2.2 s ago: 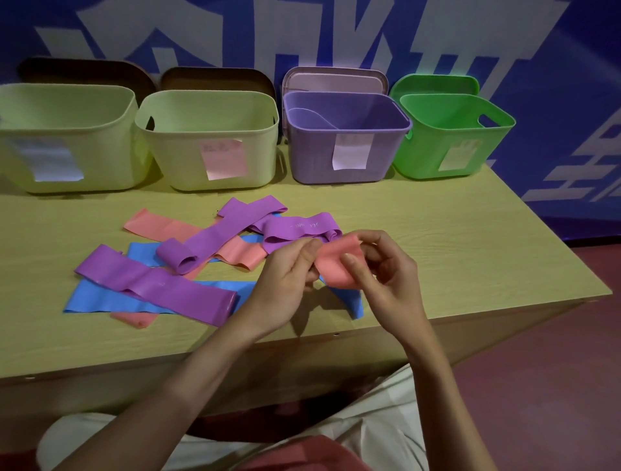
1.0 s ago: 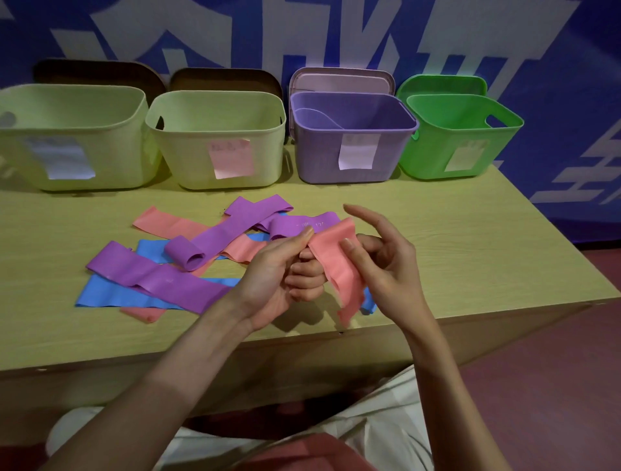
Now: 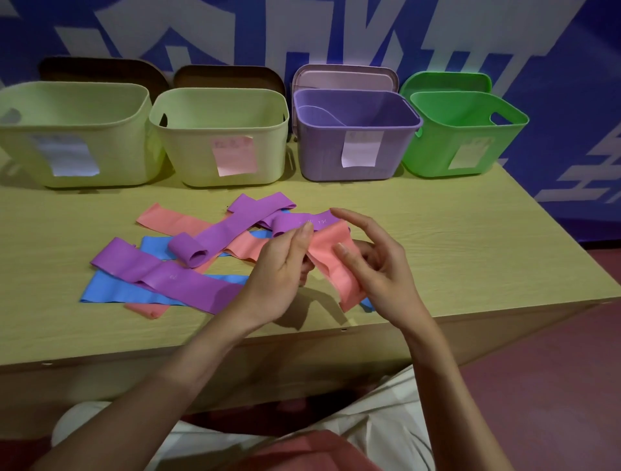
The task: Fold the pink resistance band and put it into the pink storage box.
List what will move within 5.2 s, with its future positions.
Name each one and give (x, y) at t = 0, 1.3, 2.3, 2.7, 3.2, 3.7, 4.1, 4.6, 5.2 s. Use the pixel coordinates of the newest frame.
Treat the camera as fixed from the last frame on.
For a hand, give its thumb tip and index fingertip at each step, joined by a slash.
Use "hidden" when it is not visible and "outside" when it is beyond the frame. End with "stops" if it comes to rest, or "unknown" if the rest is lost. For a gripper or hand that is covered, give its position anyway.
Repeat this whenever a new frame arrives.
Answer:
pink resistance band: (335, 258) (322, 266) (329, 259) (316, 254) (310, 260) (288, 259) (263, 255) (238, 262) (203, 107)
left hand: (311, 223)/(303, 258) (307, 240)/(300, 271) (315, 252)/(301, 276) (305, 254)/(290, 274) (301, 253)/(291, 279) (288, 245)/(261, 272) (261, 251)/(277, 265) (241, 260)/(249, 251) (206, 126)/(211, 114)
right hand: (334, 244)/(331, 214) (321, 253)/(325, 246) (330, 251)/(324, 246) (323, 255)/(325, 221) (315, 260)/(313, 235) (300, 255)/(293, 236) (279, 250)/(273, 236) (257, 260)/(249, 249) (268, 146)/(268, 117)

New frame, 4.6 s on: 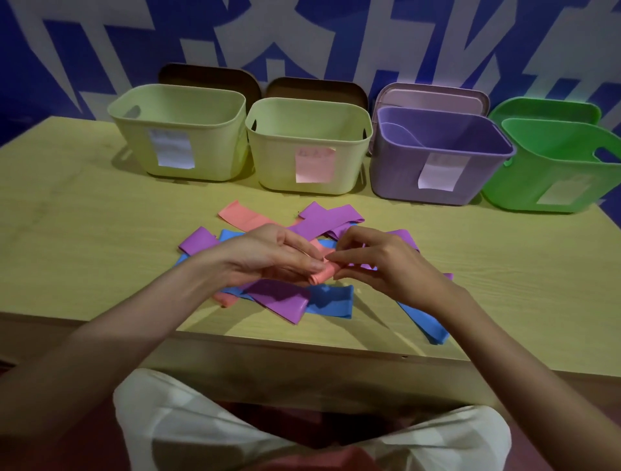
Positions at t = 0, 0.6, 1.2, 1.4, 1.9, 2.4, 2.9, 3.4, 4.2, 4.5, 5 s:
pink resistance band: (324, 271) (308, 120) (336, 139) (338, 147) (337, 149) (345, 138) hidden hidden hidden hidden hidden
pink resistance band: (258, 223) (258, 223) (258, 223) (258, 223) (258, 223) (258, 223) (258, 223) (309, 249) (361, 222) (394, 246) (380, 275)
left hand: (321, 269)/(326, 261) (300, 136)/(304, 125) (331, 151)/(334, 151) (335, 156)/(339, 156) (338, 158)/(343, 154) (332, 116)/(330, 120) (309, 185)/(313, 181) (281, 234)/(284, 230) (343, 272)/(314, 197) (373, 293)/(380, 262) (350, 284)/(346, 286)
right hand: (334, 271)/(325, 258) (355, 160)/(358, 133) (364, 159)/(360, 139) (364, 159)/(358, 137) (363, 160)/(357, 139) (367, 158)/(365, 120) (338, 238)/(337, 220) (321, 255)/(323, 251) (398, 171)/(380, 176) (424, 200)/(422, 199) (446, 256)/(452, 238)

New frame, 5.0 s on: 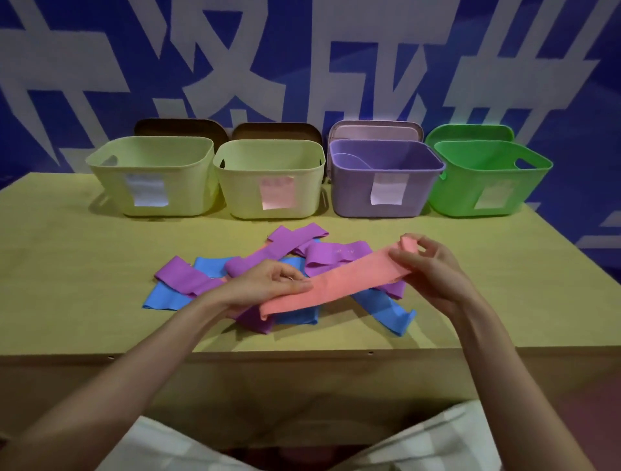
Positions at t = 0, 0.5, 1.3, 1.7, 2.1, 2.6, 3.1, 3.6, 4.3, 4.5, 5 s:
pink resistance band: (342, 281) (350, 275) (418, 244) (432, 260) (435, 273) (439, 270) (439, 274) (438, 275) (438, 273) stops
left hand: (311, 287)/(309, 291) (276, 262)/(278, 254) (409, 174)/(403, 169) (432, 197)/(433, 198) (427, 229)/(436, 224) (442, 329)/(438, 313) (442, 328)/(437, 323) (428, 328)/(431, 328) (440, 342)/(429, 320) (439, 339)/(430, 312) (434, 327)/(433, 299)
right hand: (391, 254)/(395, 239) (421, 267)/(412, 264) (472, 289)/(471, 283) (445, 310)/(444, 306) (448, 325)/(442, 314) (454, 329)/(445, 318) (454, 334)/(454, 329) (460, 337)/(454, 329) (452, 352)/(450, 320) (450, 349)/(451, 316) (451, 343)/(449, 311)

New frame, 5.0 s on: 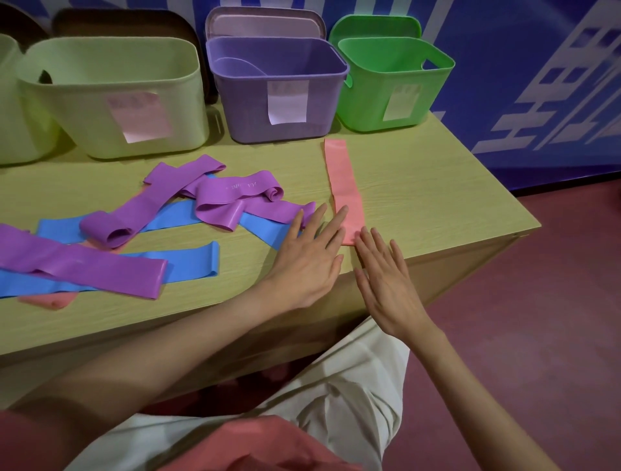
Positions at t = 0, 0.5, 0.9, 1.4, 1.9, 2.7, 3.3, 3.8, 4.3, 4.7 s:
pink resistance band: (344, 192) (344, 190) (344, 187) (334, 212) (309, 213) (294, 197) (233, 195) (215, 206) (223, 186) (194, 126)
left hand: (342, 253)/(342, 224) (345, 241)/(338, 237) (350, 226)/(345, 225) (319, 230)/(323, 230) (291, 194)/(300, 192) (271, 170)/(283, 181) (204, 170)/(210, 189) (185, 182)/(189, 217) (182, 160)/(196, 180) (143, 69)/(160, 110)
right hand: (359, 265)/(357, 234) (363, 253)/(353, 224) (366, 243)/(355, 215) (338, 234)/(337, 221) (317, 198)/(318, 196) (299, 181)/(296, 173) (235, 175)/(240, 181) (220, 196)/(216, 195) (202, 190)/(208, 178) (202, 129)/(193, 142)

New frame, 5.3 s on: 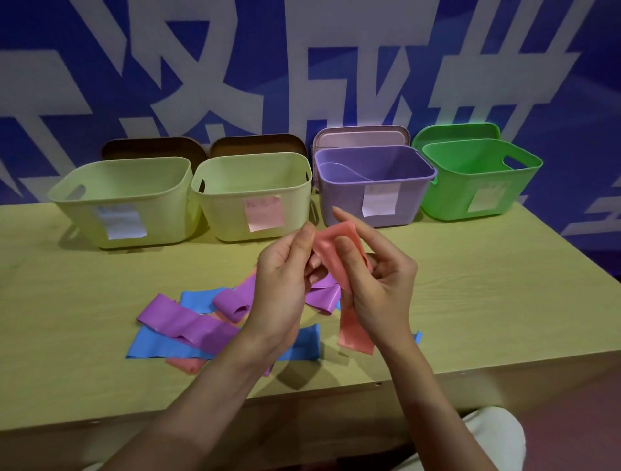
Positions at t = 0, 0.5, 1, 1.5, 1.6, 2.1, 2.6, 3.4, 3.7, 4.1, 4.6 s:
pink resistance band: (340, 264) (348, 281) (353, 286) (351, 290) (350, 290) (360, 293) (354, 293) (372, 293) (370, 298) (372, 298) (378, 297)
left hand: (310, 222)/(329, 243) (334, 256)/(334, 262) (330, 259)/(339, 274) (326, 257)/(341, 263) (324, 254)/(333, 270) (337, 254)/(341, 282) (327, 255)/(328, 281) (347, 252)/(344, 285) (350, 265)/(338, 293) (343, 261)/(337, 284) (355, 267)/(344, 293)
right hand: (340, 238)/(341, 209) (342, 252)/(345, 229) (347, 262)/(342, 239) (341, 272)/(343, 258) (342, 272)/(349, 259) (350, 268)/(357, 263) (350, 270)/(359, 271) (363, 269)/(367, 265) (359, 270)/(365, 264) (361, 269)/(361, 245) (364, 271)/(367, 263)

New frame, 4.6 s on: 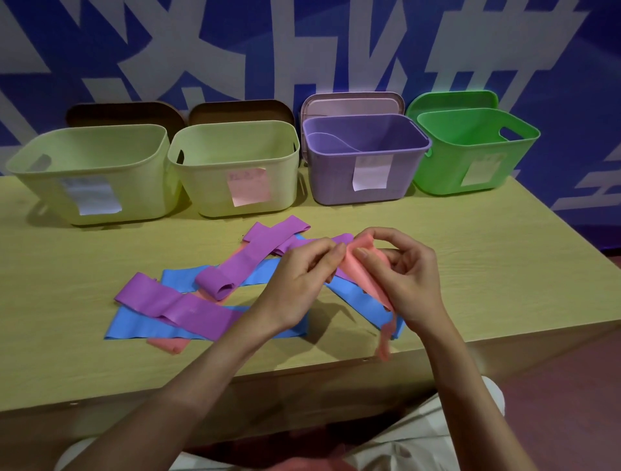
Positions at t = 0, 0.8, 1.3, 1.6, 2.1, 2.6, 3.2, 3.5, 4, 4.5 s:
pink resistance band: (367, 275) (363, 278) (359, 284) (352, 283) (364, 286) (353, 278) (361, 275) (357, 278) (360, 277) (361, 282)
left hand: (344, 244)/(332, 271) (332, 235)/(323, 272) (337, 251)/(325, 272) (323, 237)/(322, 265) (342, 243)/(330, 279) (332, 250)/(325, 274) (336, 246)/(334, 272) (336, 252)/(328, 274) (339, 248)/(329, 282) (342, 265)/(337, 281)
right hand: (353, 248)/(356, 239) (354, 250)/(350, 243) (347, 255)/(345, 250) (348, 257)/(356, 265) (357, 257)/(357, 249) (350, 267)/(354, 240) (354, 259)/(357, 253) (352, 265)/(351, 258) (358, 267)/(358, 243) (352, 269)/(351, 254)

